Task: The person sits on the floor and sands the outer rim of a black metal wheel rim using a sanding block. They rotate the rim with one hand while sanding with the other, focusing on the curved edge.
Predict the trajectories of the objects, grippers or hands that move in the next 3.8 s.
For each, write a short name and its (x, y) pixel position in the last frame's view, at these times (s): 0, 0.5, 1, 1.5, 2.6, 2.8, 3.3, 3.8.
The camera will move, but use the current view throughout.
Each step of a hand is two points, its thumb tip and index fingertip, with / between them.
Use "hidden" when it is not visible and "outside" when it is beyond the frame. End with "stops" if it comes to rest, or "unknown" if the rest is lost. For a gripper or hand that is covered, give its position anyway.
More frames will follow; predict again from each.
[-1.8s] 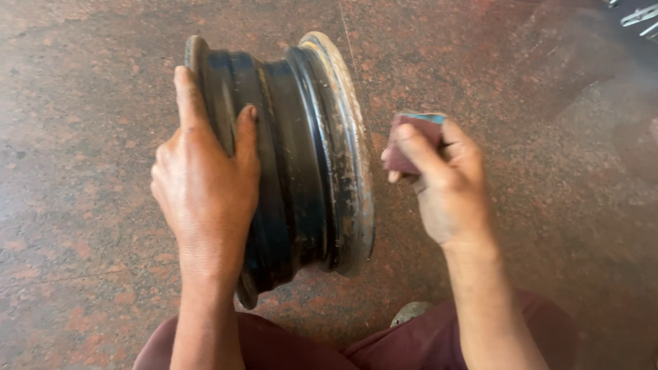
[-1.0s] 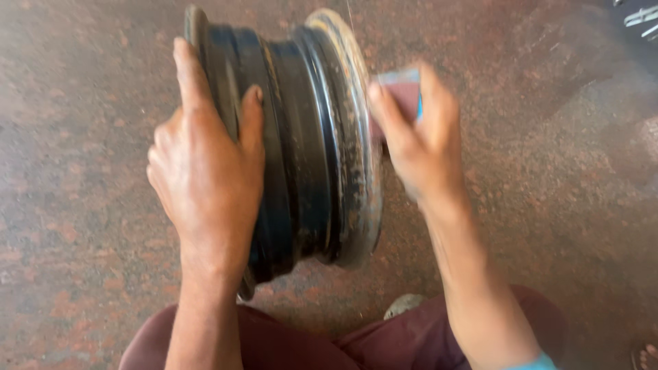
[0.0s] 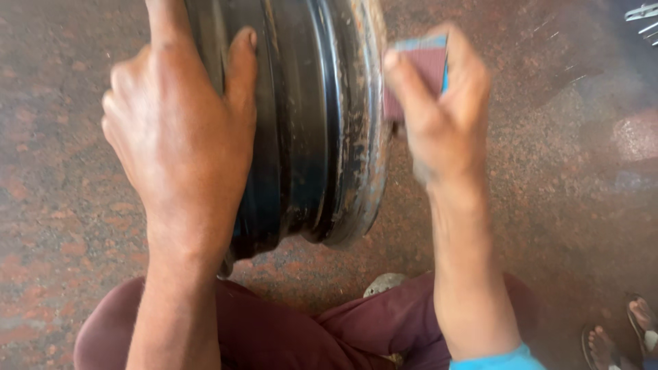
black metal wheel rim: (286, 113) (287, 109) (280, 97) (274, 91) (279, 100) (279, 103) (272, 90) (274, 87)
maroon and blue sanding block: (415, 78) (414, 79) (405, 37) (415, 49) (411, 68) (403, 36) outside outside
left hand: (238, 32)/outside (234, 24)/outside (223, 25)/outside (217, 12)/outside (220, 18)/outside (219, 20)/outside (224, 20)/outside (226, 18)/outside
right hand: (389, 49)/(398, 58) (389, 42)/(401, 50) (380, 30)/(391, 50) (383, 31)/(396, 46) (385, 38)/(392, 53) (377, 16)/(389, 32) outside outside

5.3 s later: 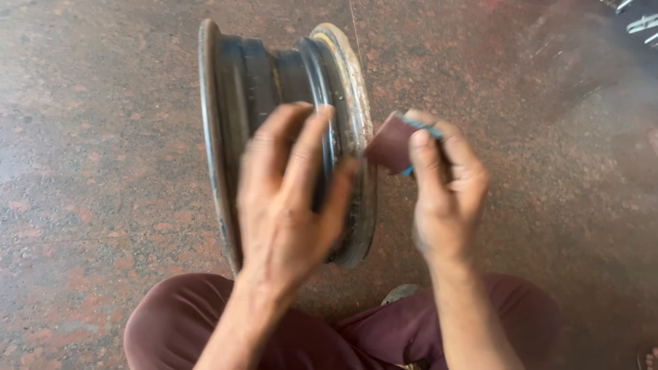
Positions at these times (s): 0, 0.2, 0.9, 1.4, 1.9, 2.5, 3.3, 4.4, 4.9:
black metal wheel rim: (286, 146) (286, 146) (307, 157) (295, 150) (291, 144) (305, 141) (293, 136) (292, 127) (301, 136)
maroon and blue sanding block: (399, 144) (385, 179) (384, 129) (384, 141) (381, 91) (373, 104) (371, 59) (373, 40) (378, 99)
left hand: (334, 159)/(312, 104) (368, 179)/(370, 137) (370, 162)/(373, 113) (368, 177)/(385, 119) (365, 123)/(376, 69) (370, 108)/(367, 74) (366, 93)/(368, 43) (378, 65)/(370, 33) (378, 92)/(374, 62)
right hand: (418, 140)/(403, 126) (405, 171)/(391, 145) (353, 198)/(358, 178) (343, 201)/(355, 168) (344, 192)/(345, 159) (336, 170)/(350, 143) (335, 173)/(347, 151) (325, 164)/(338, 151) (327, 156)/(339, 143)

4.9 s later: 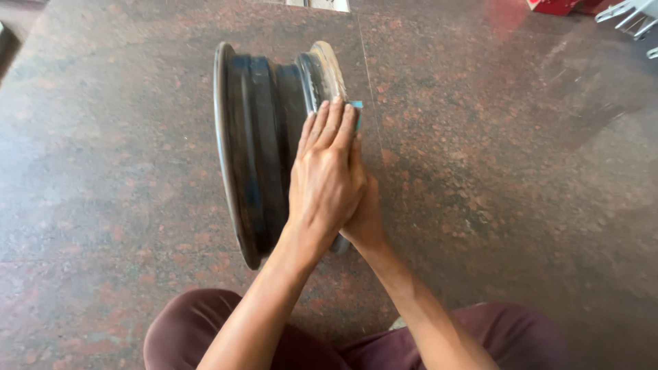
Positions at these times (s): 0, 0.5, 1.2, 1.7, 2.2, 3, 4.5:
black metal wheel rim: (282, 154) (282, 139) (278, 142) (287, 152) (285, 150) (279, 148) (290, 158)
maroon and blue sanding block: (347, 119) (338, 57) (334, 58) (350, 115) (341, 77) (336, 75) (350, 90)
left hand: (345, 113)/(342, 88) (344, 80)/(337, 55) (342, 85)/(335, 59) (352, 114)/(343, 83) (345, 97)/(337, 72) (338, 94)/(335, 61) (350, 82)/(345, 74)
right hand: (308, 173)/(320, 161) (322, 175)/(324, 163) (306, 171)/(324, 158) (320, 181)/(338, 151) (315, 179)/(330, 163) (309, 173)/(330, 152) (313, 199)/(334, 178)

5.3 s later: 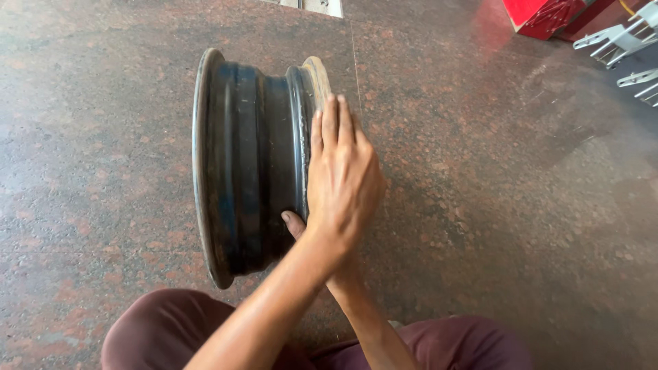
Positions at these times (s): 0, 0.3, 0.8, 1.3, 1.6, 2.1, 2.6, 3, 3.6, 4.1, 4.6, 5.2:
black metal wheel rim: (265, 166) (266, 167) (265, 164) (266, 160) (259, 156) (266, 157) (263, 161) (265, 153) (262, 158) (262, 161) (268, 169) (266, 161)
maroon and blue sanding block: hidden hidden (331, 92) (329, 103) (319, 73) (335, 141) (329, 107) (321, 86) (326, 119) (323, 82) (333, 143) (326, 98)
left hand: (350, 134)/(341, 106) (340, 124)/(333, 89) (334, 112)/(329, 90) (334, 122)/(325, 94) (325, 89)/(317, 64) (335, 145)/(329, 115) (331, 131)/(324, 100) (327, 111)/(318, 84) (326, 132)/(320, 100) (327, 106)/(320, 78) (334, 149)/(329, 117) (329, 114)/(324, 86)
right hand: (282, 227)/(303, 197) (288, 220)/(311, 193) (304, 205)/(315, 183) (288, 203)/(316, 175) (288, 202)/(307, 179) (299, 197)/(320, 162) (294, 197)/(314, 171) (291, 194)/(304, 183) (292, 194)/(310, 168) (288, 196)/(300, 186) (304, 192)/(324, 160) (302, 189)/(318, 162)

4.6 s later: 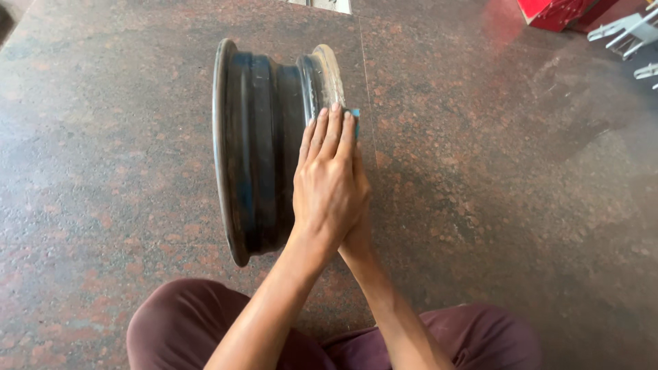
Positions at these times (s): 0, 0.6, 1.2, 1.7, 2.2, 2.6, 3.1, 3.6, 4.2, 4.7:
black metal wheel rim: (282, 152) (279, 145) (277, 141) (282, 149) (277, 149) (277, 146) (280, 146) (275, 141) (274, 146) (280, 144)
maroon and blue sanding block: (345, 126) (338, 82) (338, 61) (349, 106) (343, 110) (340, 110) (347, 116) (338, 70) (346, 97) (343, 76)
left hand: (346, 132)/(341, 100) (341, 97)/(337, 70) (343, 85)/(333, 55) (349, 121)/(346, 93) (352, 135)/(340, 98) (340, 136)/(337, 101) (341, 137)/(342, 105) (336, 100)/(337, 67) (342, 121)/(341, 81) (344, 107)/(341, 70)
right hand: (317, 175)/(336, 143) (314, 172)/(330, 147) (305, 181)/(321, 157) (327, 175)/(327, 161) (309, 194)/(326, 165) (311, 194)/(320, 177) (320, 182)/(337, 157) (298, 185)/(315, 168) (303, 191)/(319, 166) (300, 185)/(326, 160)

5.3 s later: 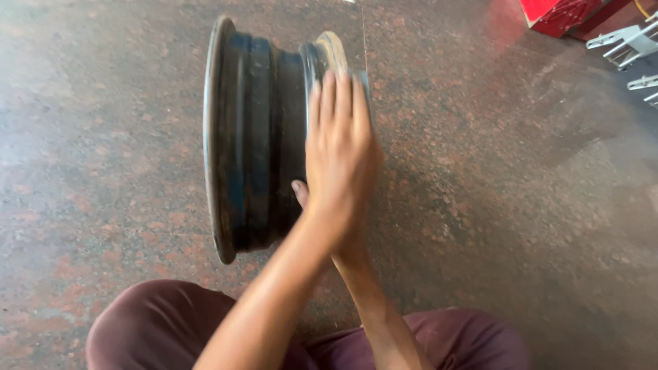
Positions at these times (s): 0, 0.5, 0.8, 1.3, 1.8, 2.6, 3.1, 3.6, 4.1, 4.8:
black metal wheel rim: (276, 142) (277, 147) (277, 150) (281, 140) (281, 147) (281, 151) (277, 139) (282, 153) stops
maroon and blue sanding block: (353, 91) (345, 74) (350, 89) (353, 84) (356, 134) (353, 129) (349, 63) (352, 125) (358, 128) (354, 131)
left hand: (348, 120)/(345, 77) (347, 118)/(341, 71) (349, 135)/(345, 91) (353, 126)/(350, 82) (350, 158)/(350, 112) (349, 159)/(349, 113) (349, 109)/(346, 64) (347, 161)/(346, 113) (354, 155)/(352, 112) (354, 150)/(348, 110)
right hand: (291, 185)/(317, 168) (290, 192)/(323, 161) (294, 193)/(333, 159) (292, 179)/(335, 146) (287, 188)/(328, 146) (294, 185)/(338, 149) (289, 192)/(326, 159) (289, 198)/(329, 158) (295, 207)/(327, 173) (305, 206)/(331, 187)

